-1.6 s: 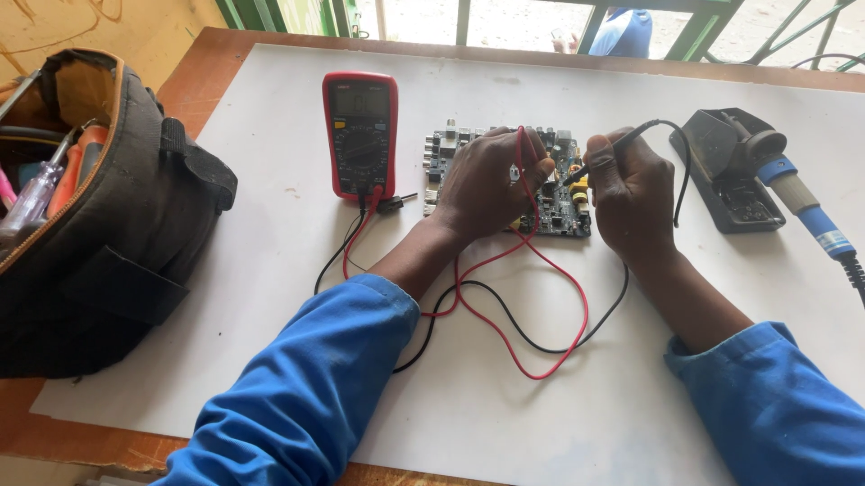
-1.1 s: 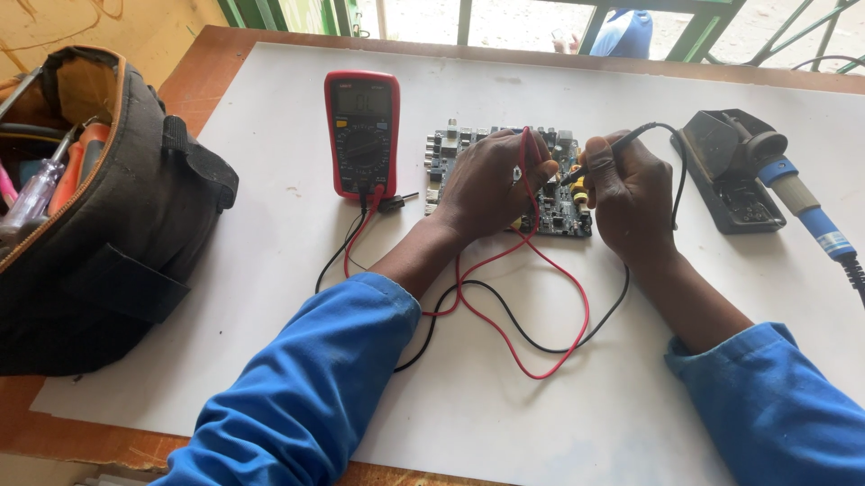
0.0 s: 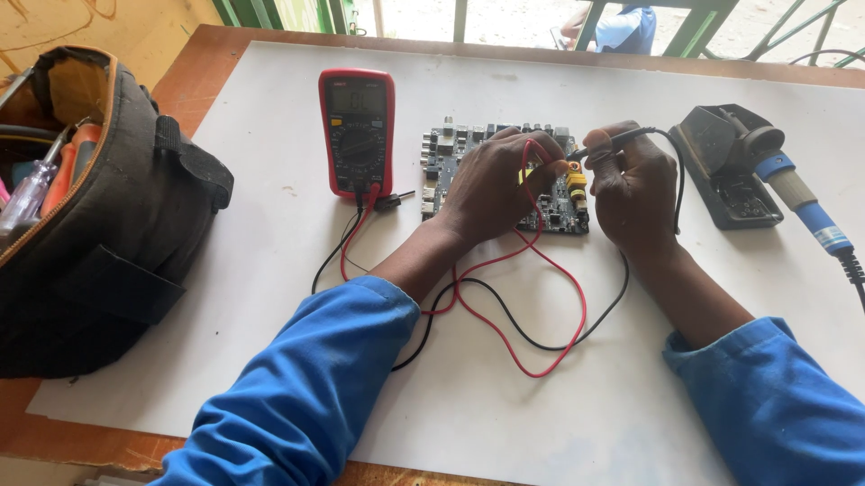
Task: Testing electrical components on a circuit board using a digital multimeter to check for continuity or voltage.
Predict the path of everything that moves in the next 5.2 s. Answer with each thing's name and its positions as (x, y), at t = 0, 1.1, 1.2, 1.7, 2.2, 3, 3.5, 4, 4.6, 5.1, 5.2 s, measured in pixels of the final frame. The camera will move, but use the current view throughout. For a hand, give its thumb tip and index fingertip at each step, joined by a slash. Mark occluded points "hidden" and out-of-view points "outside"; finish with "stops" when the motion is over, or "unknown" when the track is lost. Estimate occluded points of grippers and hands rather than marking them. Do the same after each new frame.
right hand: (601, 125)/(591, 142) (591, 126)/(579, 151) (592, 128)/(579, 151) (605, 122)/(587, 158) (605, 126)/(584, 163) (597, 125)/(586, 155) (610, 123)/(585, 168) (611, 125)/(585, 167) (600, 127)/(579, 167) stops

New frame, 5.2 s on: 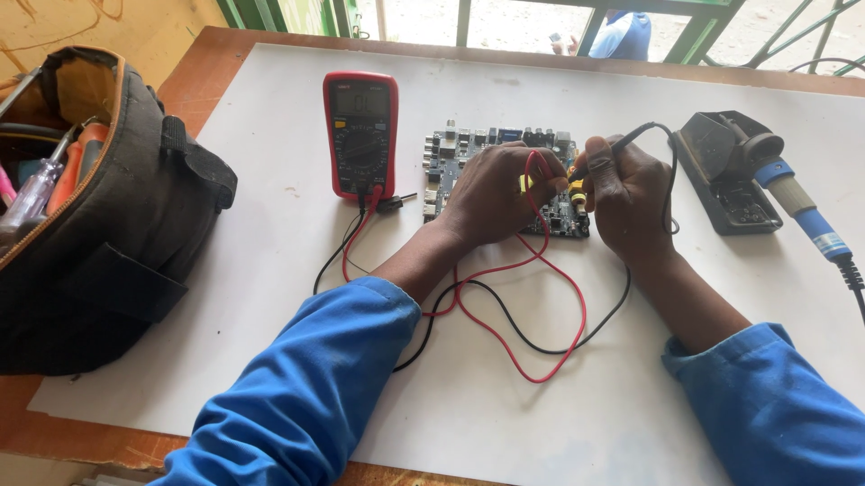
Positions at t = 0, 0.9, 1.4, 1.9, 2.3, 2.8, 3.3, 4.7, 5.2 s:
red multimeter probe: (543, 167) (449, 107) (451, 124) (442, 144) stops
black multimeter probe: (603, 155) (571, 161) (554, 173) stops
left hand: (562, 177)/(561, 188) (471, 110)/(471, 115) (469, 128)/(467, 131) (460, 147)/(459, 150) (458, 145)/(456, 147) (459, 142)/(456, 146) (461, 144)/(459, 146) (460, 147)/(454, 146) (459, 146)/(452, 145)
right hand: (598, 135)/(576, 172) (565, 155)/(551, 152) (543, 171)/(533, 157) stops

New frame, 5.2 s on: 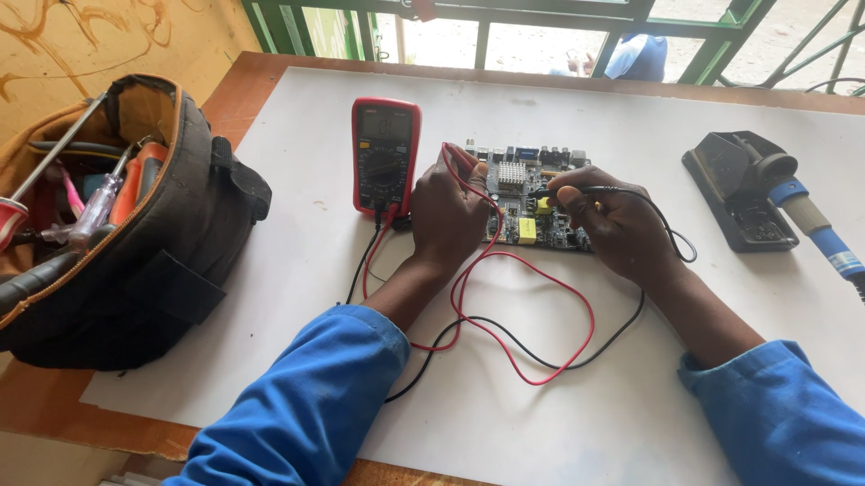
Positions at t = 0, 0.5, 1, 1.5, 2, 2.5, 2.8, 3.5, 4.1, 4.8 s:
red multimeter probe: (462, 161) (463, 159) (463, 158) (465, 157) (490, 167) stops
black multimeter probe: (570, 192) (567, 187) (571, 182) (559, 171) stops
left hand: (479, 164)/(472, 163) (479, 163)/(470, 163) (482, 161)/(472, 162) (482, 161)/(471, 159) (512, 173)/(506, 177) (516, 177)/(508, 184) (516, 178)/(508, 184) stops
right hand: (562, 188)/(548, 181) (556, 188)/(546, 180) (552, 182)/(546, 179) (544, 168)/(536, 178) (548, 177)/(539, 180) (545, 171)/(533, 181) (548, 166)/(535, 187) (543, 163)/(542, 190) (543, 164)/(542, 194) (542, 175)/(544, 192)

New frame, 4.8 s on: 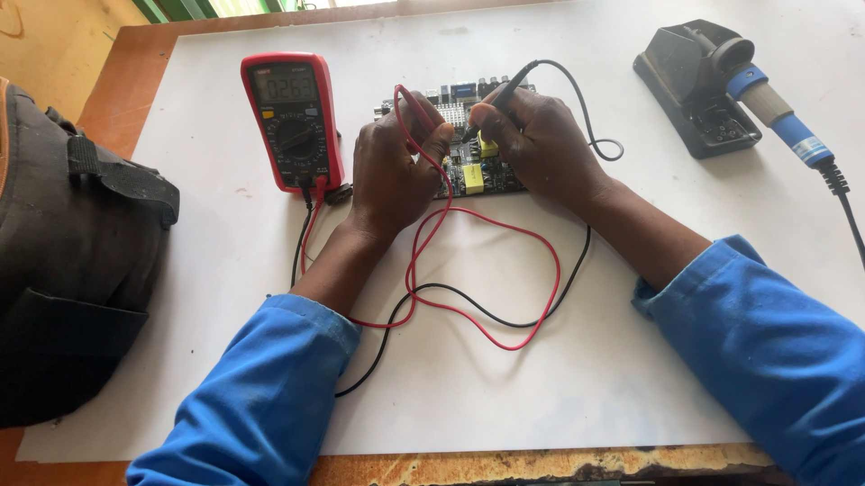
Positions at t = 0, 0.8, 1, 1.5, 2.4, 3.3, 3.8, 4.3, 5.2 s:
red multimeter probe: (422, 116) (406, 113) (381, 104) (384, 110) (397, 109) (465, 71) stops
black multimeter probe: (499, 100) (500, 104) (512, 88) (553, 66) (540, 75) (562, 62) (540, 78) stops
circuit board: (461, 142) (461, 142) (461, 142) (488, 147) stops
left hand: (448, 127)/(442, 125) (431, 110)/(433, 118) (409, 99)/(410, 100) (407, 104)/(413, 103) (414, 106)/(415, 107) (487, 73)/(486, 86) (484, 76)/(478, 89) stops
right hand: (476, 110)/(485, 129) (476, 98)/(486, 139) (494, 80)/(486, 123) (560, 32)/(537, 80) (538, 50)/(517, 83) (568, 32)/(544, 76) (539, 48)/(523, 84) stops

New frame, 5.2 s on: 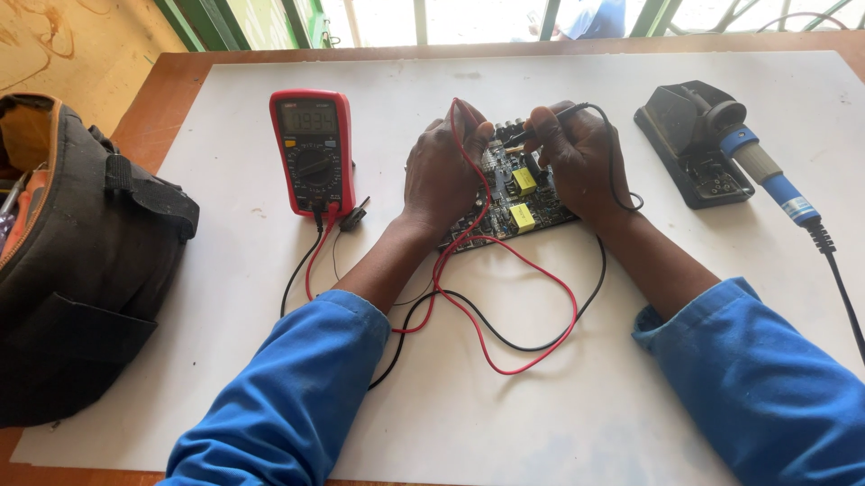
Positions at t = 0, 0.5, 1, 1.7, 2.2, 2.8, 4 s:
black multimeter probe: (542, 126) (539, 127) (543, 126) (538, 134) (539, 133) (537, 134) (527, 143)
right hand: (539, 104)/(525, 131) (536, 101)/(524, 128) (530, 105)/(525, 133) (517, 122)/(517, 141) (520, 118)/(517, 139) (517, 120)/(514, 140) (504, 135)/(505, 148)

